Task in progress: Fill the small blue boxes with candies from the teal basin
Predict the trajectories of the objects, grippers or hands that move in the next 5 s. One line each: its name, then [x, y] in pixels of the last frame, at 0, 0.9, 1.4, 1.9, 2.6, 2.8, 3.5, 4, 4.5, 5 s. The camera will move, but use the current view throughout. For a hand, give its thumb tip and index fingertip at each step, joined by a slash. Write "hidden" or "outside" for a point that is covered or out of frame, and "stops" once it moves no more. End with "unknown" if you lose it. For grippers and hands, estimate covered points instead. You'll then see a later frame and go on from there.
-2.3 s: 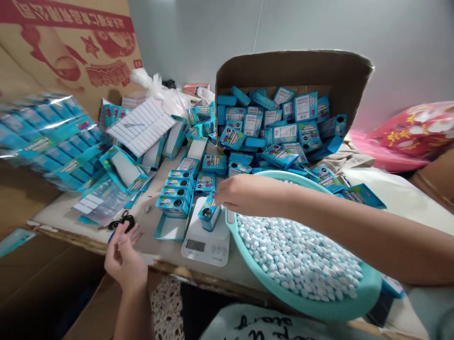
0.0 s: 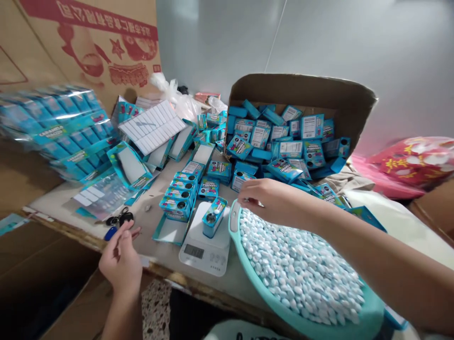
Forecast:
left hand: [129, 231]/[127, 221] [130, 230]/[130, 221] [129, 230]/[130, 222] [131, 229]/[131, 221] [130, 229]/[131, 222] [131, 231]/[131, 223] [131, 230]/[132, 223] [131, 230]/[131, 224] [131, 231]/[128, 224] [285, 271]/[289, 259]
right hand: [243, 203]/[245, 212] [213, 221]/[205, 225] [233, 212]/[228, 215] [265, 239]/[261, 236] [237, 211]/[232, 213] [217, 215]/[215, 219] [212, 219]/[207, 220] [221, 214]/[214, 218] [279, 244]/[268, 234] [286, 226]/[283, 227]

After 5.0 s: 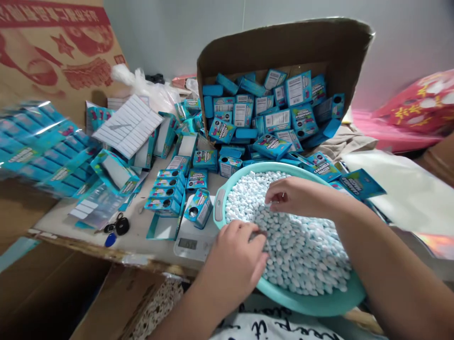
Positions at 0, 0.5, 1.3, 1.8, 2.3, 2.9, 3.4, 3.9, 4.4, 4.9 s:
small blue candy box: [198, 208] [198, 208] [198, 208] [198, 208] [198, 208] [198, 208] [198, 208] [196, 207] [169, 229] [147, 221]
left hand: [267, 253]/[272, 241] [269, 239]/[272, 243] [280, 245]/[283, 241] [245, 223]/[256, 211] [188, 213]/[188, 207] [224, 223]/[227, 217] [269, 249]/[275, 247] [207, 213]/[187, 191] [166, 225]/[149, 236] [163, 220]/[153, 223]
right hand: [272, 207]/[270, 208] [273, 203]/[268, 203] [276, 208]/[271, 208] [277, 208]/[273, 208] [279, 208]/[274, 209] [275, 214]/[270, 208] [274, 218]/[268, 208] [274, 218]/[269, 208] [274, 218]/[269, 207] [278, 217]/[271, 209]

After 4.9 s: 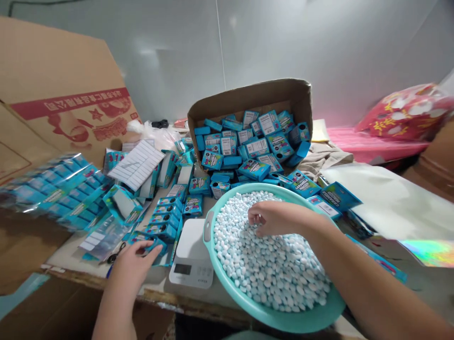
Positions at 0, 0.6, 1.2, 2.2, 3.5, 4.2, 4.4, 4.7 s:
small blue candy box: [148, 246] [152, 245] [158, 240] stops
small blue candy box: [193, 205] [193, 205] [193, 205] [193, 205] [218, 201] [242, 201] [242, 199] [245, 204]
left hand: [160, 244]/[153, 248] [161, 240]/[154, 244] [195, 219]/[193, 221] [202, 209]/[201, 209] [217, 190]/[211, 196] [249, 210]/[235, 187] [249, 211]/[241, 195] [252, 215]/[248, 203]
right hand: [261, 234]/[255, 226] [261, 234]/[255, 227] [255, 231]/[256, 227] [254, 230]/[253, 225] [252, 255]/[244, 236] [251, 270]/[241, 226] [250, 266]/[239, 227] [248, 255]/[237, 235]

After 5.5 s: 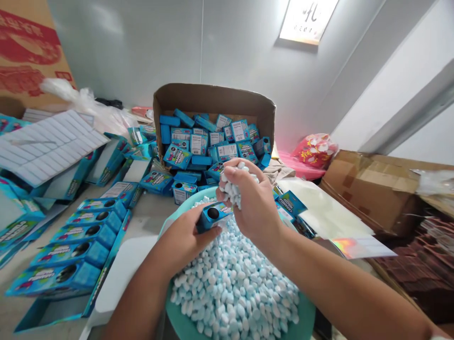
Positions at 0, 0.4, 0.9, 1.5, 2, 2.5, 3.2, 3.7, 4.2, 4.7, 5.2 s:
small blue candy box: [215, 215] [212, 222] [213, 222] [214, 221] [213, 221] [213, 221] [208, 224] [208, 221] [213, 213] [215, 214] [216, 218]
handful of white and blue candies: [233, 185] [226, 195] [227, 200] [227, 197] [225, 205] hidden hidden hidden hidden hidden hidden
handful of white and blue candies: hidden hidden hidden hidden hidden hidden hidden hidden hidden [224, 255] [234, 195]
left hand: [222, 227]/[221, 204] [221, 228]/[224, 223] [223, 230]/[227, 211] [224, 228]/[227, 210] [224, 226]/[226, 215] [222, 225]/[219, 213] [228, 235]/[222, 216] [224, 236]/[212, 200] [216, 220]/[210, 196] [218, 221]/[211, 197] [219, 225]/[215, 200]
right hand: [223, 170]/[225, 173] [221, 170]/[225, 180] [222, 173]/[227, 181] [226, 175]/[226, 182] [223, 179]/[225, 184] [214, 191]/[216, 194] [215, 215]/[213, 224] [215, 229]/[205, 228] [217, 329]/[208, 260] [218, 266]/[217, 257] [229, 177]/[226, 182]

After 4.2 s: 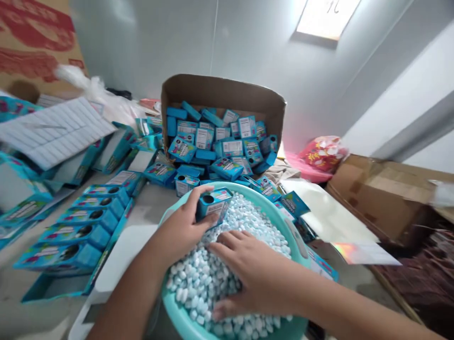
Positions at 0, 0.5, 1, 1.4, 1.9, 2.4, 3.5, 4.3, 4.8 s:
small blue candy box: [214, 205] [216, 206] [216, 210] [212, 212] [211, 213] [212, 214] [215, 210] [216, 207] [206, 210]
handful of white and blue candies: hidden [222, 248] [238, 187] [229, 180] [229, 183] [228, 194] [223, 202] hidden hidden
left hand: [217, 213]/[212, 189] [219, 214]/[213, 190] [220, 218]/[217, 193] [218, 217]/[215, 196] [221, 217]/[217, 203] [222, 216]/[220, 203] [223, 216]/[218, 201] [219, 212]/[212, 199] [220, 215]/[215, 199]
right hand: [210, 318]/[206, 252] [216, 258]/[216, 249] [234, 168]/[230, 173] [232, 156]/[227, 160] [229, 162]/[227, 166] [225, 164]/[230, 181] [231, 200]/[227, 210] [193, 285]/[195, 248] [224, 198]/[231, 210]

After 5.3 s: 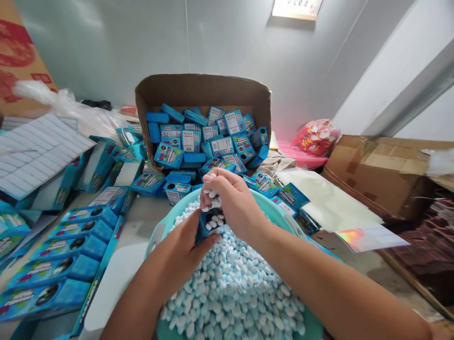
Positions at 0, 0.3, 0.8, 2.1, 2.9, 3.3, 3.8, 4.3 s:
small blue candy box: [209, 223] [208, 223] [208, 220] [200, 207] [103, 286] [124, 278] stops
handful of white and blue candies: [214, 202] [216, 211] [213, 215] hidden hidden hidden hidden hidden
left hand: [216, 230]/[214, 206] [216, 230]/[211, 205] [216, 228]/[215, 207] [208, 212]/[189, 186] [111, 297]/[75, 289] outside outside outside
right hand: [202, 179]/[211, 193] [200, 183]/[211, 198] [199, 182]/[210, 206] [223, 158]/[210, 173] [192, 198]/[187, 206] [191, 206]/[189, 206] [192, 209]/[191, 211] [192, 215]/[193, 216]

